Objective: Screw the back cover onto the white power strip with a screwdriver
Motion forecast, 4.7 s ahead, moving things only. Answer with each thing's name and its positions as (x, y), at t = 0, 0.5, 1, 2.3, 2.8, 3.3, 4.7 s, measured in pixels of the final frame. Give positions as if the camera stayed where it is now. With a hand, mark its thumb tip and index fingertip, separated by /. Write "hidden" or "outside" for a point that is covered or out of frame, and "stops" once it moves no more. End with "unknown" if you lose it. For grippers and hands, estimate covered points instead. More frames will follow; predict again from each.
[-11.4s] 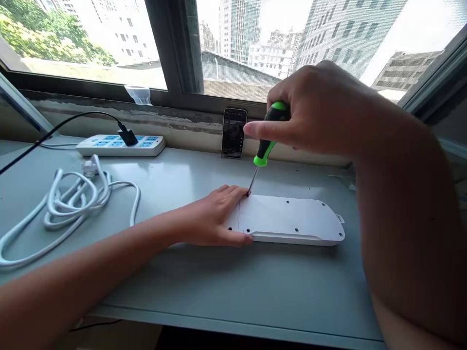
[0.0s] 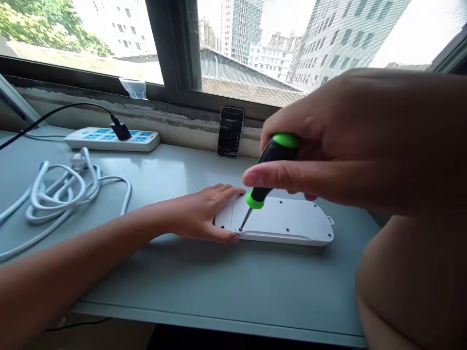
green and black screwdriver: (260, 192) (255, 187) (289, 142) (264, 166) (271, 169) (275, 173) (265, 176)
white power strip with screw-on back cover: (277, 220) (278, 220) (283, 226) (293, 243) (299, 249) (297, 249) (294, 250)
left hand: (238, 240)/(243, 195) (240, 238)/(247, 194) (237, 258)/(250, 196) (250, 215)/(248, 219) (270, 243)/(264, 224) stops
right hand: (266, 131)/(293, 146) (237, 190)/(288, 181) (292, 107)/(331, 122) (285, 102)/(264, 127) (270, 121)/(266, 141) (318, 108)/(271, 113) (268, 130)/(281, 140)

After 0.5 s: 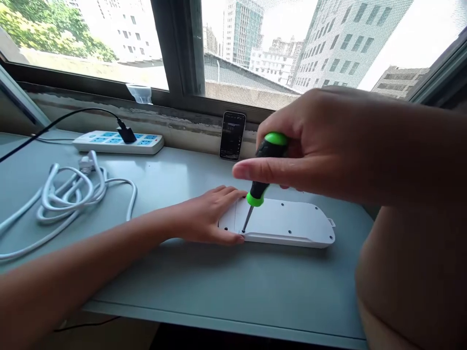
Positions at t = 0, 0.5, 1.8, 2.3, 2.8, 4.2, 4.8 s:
green and black screwdriver: (258, 189) (291, 146) (266, 169) (273, 172) (277, 176) (267, 178) (274, 182)
white power strip with screw-on back cover: (279, 222) (285, 227) (295, 244) (301, 250) (298, 251) stops
left hand: (242, 239)/(249, 196) (240, 259)/(252, 198) (252, 216)/(250, 221) (271, 244)/(265, 225) (270, 242)/(269, 222) stops
right hand: (241, 192)/(290, 183) (293, 113)/(330, 127) (287, 109)/(267, 131) (273, 128)/(269, 145) (317, 115)/(273, 118) (271, 136)/(283, 144) (308, 123)/(267, 134)

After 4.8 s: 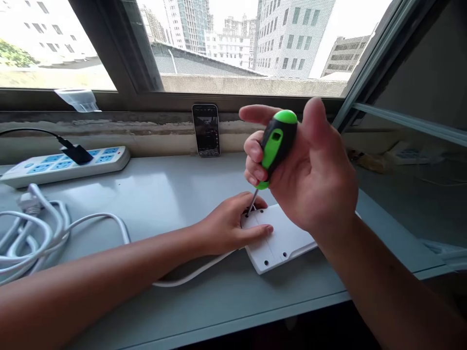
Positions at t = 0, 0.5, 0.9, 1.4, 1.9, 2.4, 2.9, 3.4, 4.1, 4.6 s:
green and black screwdriver: (266, 172) (264, 174) (263, 175) (255, 173) (262, 176) (263, 179) (257, 177) (257, 176) (273, 165) (275, 158)
white power strip with screw-on back cover: (298, 233) (298, 233) (298, 233) (298, 232) (298, 231) (297, 231) (297, 231) (297, 230) (308, 234) (306, 223)
left hand: (271, 230)/(266, 212) (271, 230)/(266, 212) (270, 230)/(265, 213) (272, 230)/(267, 211) (271, 230)/(266, 212) (271, 230)/(267, 214) (271, 231)/(265, 213) (271, 231)/(267, 214) (272, 273)/(267, 205) (266, 249)/(259, 203)
right hand: (291, 99)/(246, 120) (289, 102)/(248, 129) (289, 102)/(245, 127) (280, 110)/(250, 131) (281, 115)/(266, 141) (271, 124)/(271, 144) (281, 116)/(255, 142) (279, 115)/(254, 137) (276, 119)/(264, 128) (298, 117)/(268, 122)

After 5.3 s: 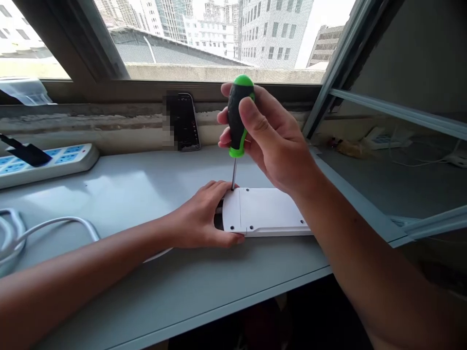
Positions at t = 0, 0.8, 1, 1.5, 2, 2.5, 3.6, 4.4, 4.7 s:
green and black screwdriver: (237, 142) (240, 151) (235, 159) (248, 172) (243, 172) (236, 187) (243, 173) (239, 174) (234, 178)
left hand: (244, 240)/(239, 196) (245, 238)/(239, 196) (244, 240)/(240, 194) (244, 240)/(242, 190) (244, 240)/(243, 188) (244, 241)/(246, 200) (245, 242)/(243, 191) (244, 242)/(244, 189) (245, 241)/(246, 181)
right hand: (239, 96)/(228, 99) (264, 72)/(231, 104) (236, 101)/(222, 111) (274, 71)/(217, 113) unknown

